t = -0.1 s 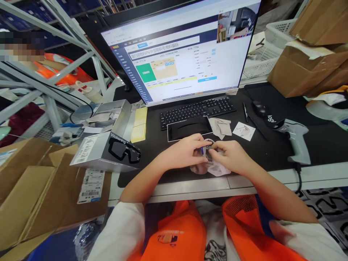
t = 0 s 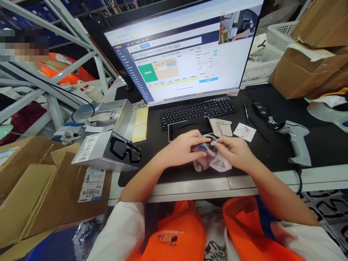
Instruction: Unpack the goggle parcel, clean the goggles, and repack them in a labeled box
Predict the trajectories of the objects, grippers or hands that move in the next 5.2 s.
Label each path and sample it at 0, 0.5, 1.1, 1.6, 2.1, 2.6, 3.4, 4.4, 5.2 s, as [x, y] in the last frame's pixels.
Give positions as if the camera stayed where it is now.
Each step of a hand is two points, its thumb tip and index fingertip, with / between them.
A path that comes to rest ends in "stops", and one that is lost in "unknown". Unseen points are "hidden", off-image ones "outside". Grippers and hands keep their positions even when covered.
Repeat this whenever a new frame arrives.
grey drawstring pouch: [202, 157] [209, 130] [195, 123] [191, 127] [208, 126] [211, 123] stops
clear safety goggles: hidden [236, 130] [244, 111] [241, 109] [234, 110] [227, 111] [241, 105] [215, 131] [215, 135]
white tissue wrap: [220, 163] [237, 145] [250, 134] [249, 133] [243, 131] [241, 132] [190, 125] hidden hidden
left hand: [206, 153]/[212, 142] [194, 137]/[201, 119] [185, 130]/[188, 126] [177, 129]/[179, 129] [210, 128]/[207, 124] [238, 144]/[235, 134] [195, 131]/[192, 135] [209, 148]/[211, 133] [204, 146]/[205, 138]
right hand: [216, 144]/[214, 147] [250, 134]/[242, 129] [276, 122]/[264, 118] [271, 120]/[260, 117] [265, 117]/[254, 116] [259, 118]/[247, 119] [274, 113]/[260, 115] [243, 135]/[233, 131] [234, 138]/[232, 141]

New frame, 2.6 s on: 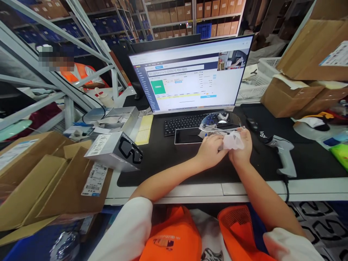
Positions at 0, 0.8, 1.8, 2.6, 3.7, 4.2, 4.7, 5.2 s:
clear safety goggles: [222, 123] [234, 119] [211, 138] [211, 141] [218, 133] [214, 126] [200, 127] [201, 132]
white tissue wrap: [233, 141] [190, 133] hidden hidden hidden hidden hidden hidden
left hand: [230, 151]/[228, 143] [194, 138]/[191, 143] [205, 151]/[207, 139] [201, 149]/[202, 143] [204, 135]/[208, 135] [198, 127]/[204, 128] [184, 115]/[192, 130] [190, 119]/[195, 136]
right hand: [246, 130]/[239, 131] [259, 126]/[249, 128] [233, 143]/[226, 139] [226, 145]/[224, 147] [230, 138]/[227, 143] [234, 143]/[232, 148] [224, 140]/[220, 137] [222, 141]/[219, 139]

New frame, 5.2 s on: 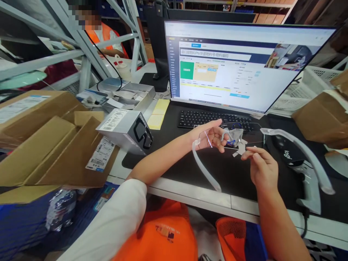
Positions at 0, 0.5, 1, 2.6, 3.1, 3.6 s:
clear safety goggles: [231, 136] [230, 137] [230, 140] [238, 143] [231, 144] [231, 86]
left hand: [223, 118]/[226, 140] [223, 119]/[226, 142] [225, 121]/[228, 146] [232, 139]/[232, 151] [235, 158]/[232, 144] [210, 109]/[210, 102]

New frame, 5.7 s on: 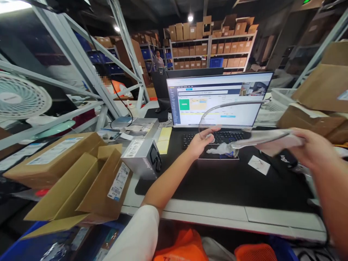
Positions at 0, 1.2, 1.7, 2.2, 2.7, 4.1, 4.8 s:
clear safety goggles: [231, 127] [224, 145] [225, 142] [226, 144] [216, 133] [223, 129] [229, 146]
light grey cleaning cloth: hidden [228, 152] [224, 156] [232, 152] [230, 139] hidden [234, 142]
left hand: [216, 135]/[220, 131] [226, 154]/[230, 144] [230, 155]/[230, 146] [231, 152]/[230, 146] [206, 134]/[202, 125] [202, 129]/[203, 123] [217, 143]/[220, 138]

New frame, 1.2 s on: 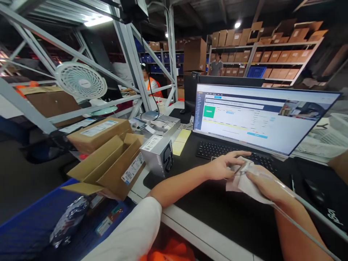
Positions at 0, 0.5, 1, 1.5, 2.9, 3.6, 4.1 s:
clear safety goggles: [245, 168] [246, 165] [247, 168] [237, 152] [247, 150] [251, 171] [249, 170]
light grey cleaning cloth: [247, 183] [240, 188] [253, 186] [254, 166] hidden [259, 175] [257, 172]
left hand: [244, 180]/[252, 169] [249, 184]/[251, 172] [251, 180]/[252, 172] [226, 149]/[223, 139] [222, 142]/[225, 137] [236, 163]/[240, 159] [235, 163]/[241, 158]
right hand: [239, 172]/[237, 180] [244, 173]/[245, 182] [242, 175]/[244, 182] [238, 157]/[229, 153] unknown

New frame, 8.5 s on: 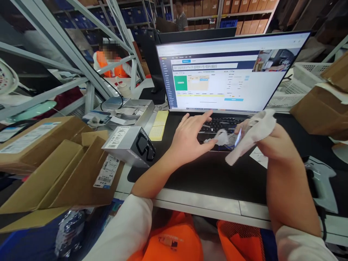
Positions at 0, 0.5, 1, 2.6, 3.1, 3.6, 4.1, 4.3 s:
clear safety goggles: [231, 134] [233, 139] [233, 132] [222, 144] [222, 144] [225, 145] [220, 145] [220, 147]
light grey cleaning cloth: [253, 133] [255, 140] [256, 134] hidden [234, 143] [237, 148] [231, 144] [229, 142]
left hand: [213, 136]/[215, 116] [230, 163]/[223, 137] [223, 147]/[220, 123] [219, 145]/[225, 133] [223, 145]/[225, 134] [226, 149]/[227, 137] stops
right hand: [247, 133]/[243, 134] [251, 126]/[245, 130] [255, 119]/[251, 126] unknown

